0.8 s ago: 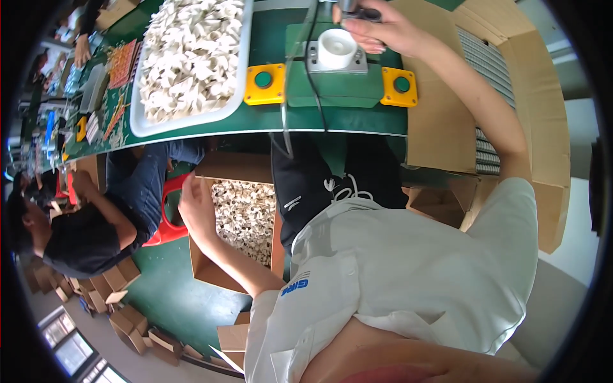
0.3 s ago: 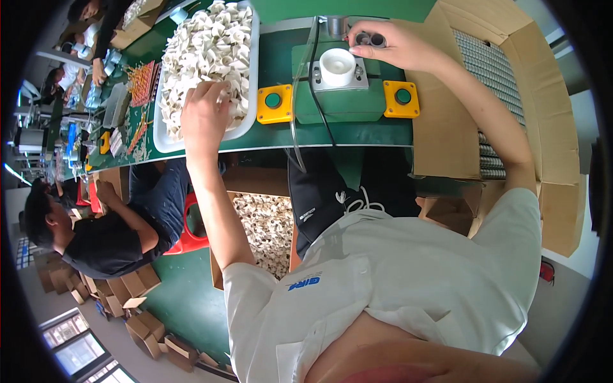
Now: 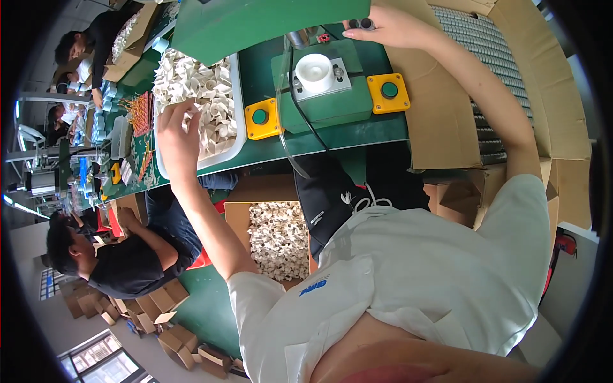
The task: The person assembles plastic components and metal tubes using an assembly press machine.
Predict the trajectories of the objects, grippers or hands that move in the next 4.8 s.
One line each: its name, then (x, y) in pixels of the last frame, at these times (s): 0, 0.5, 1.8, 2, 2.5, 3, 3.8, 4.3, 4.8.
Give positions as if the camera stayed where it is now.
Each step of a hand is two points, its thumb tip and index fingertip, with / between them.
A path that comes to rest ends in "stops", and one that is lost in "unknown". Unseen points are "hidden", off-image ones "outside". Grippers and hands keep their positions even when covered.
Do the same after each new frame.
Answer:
bunch of metal tubes: (359, 24) (352, 32) (381, 65) (380, 65) (370, 53) (321, 29) (356, 28) (359, 29) (372, 55)
white finned plastic component: (191, 111) (310, 60) (312, 71) (312, 71) (301, 45) hidden hidden hidden hidden
white finned plastic component: hidden hidden hidden hidden hidden hidden (190, 139) (308, 65) (311, 71)
left hand: (196, 117)/(193, 102) (311, 73)/(301, 55) (270, 130)/(267, 121) (271, 136)/(268, 131) (296, 61)/(276, 59) (257, 250)/(249, 250) (197, 134)/(191, 132) (302, 77)/(301, 69) (277, 108)/(270, 100)
right hand: (344, 32)/(346, 29) (340, 44)/(341, 39) (387, 91)/(385, 76) (390, 93)/(385, 73) (369, 79)/(367, 67) (292, 52)/(298, 60) (342, 44)/(340, 32) (341, 41)/(335, 40) (352, 59)/(353, 54)

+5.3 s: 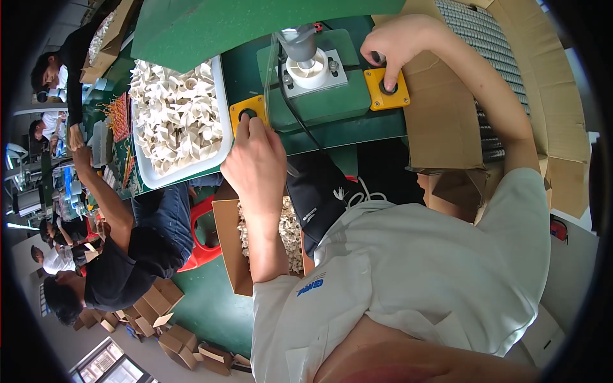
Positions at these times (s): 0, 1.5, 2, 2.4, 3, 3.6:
bunch of metal tubes: (377, 57) (350, 6) (372, 6) (371, 3) (380, 49) (381, 54)
white finned plastic component: hidden hidden (165, 157) (229, 70) (308, 61) (308, 61)
left hand: (263, 131)/(255, 127) (165, 168)/(154, 163) (176, 156)/(167, 148) (227, 68)/(218, 65) (256, 103)/(246, 92) (267, 120)/(255, 121)
right hand: (388, 90)/(383, 65) (324, 28)/(314, 25) (350, 20)/(351, 13) (354, 21)/(341, 10) (385, 71)/(384, 57) (393, 82)/(388, 62)

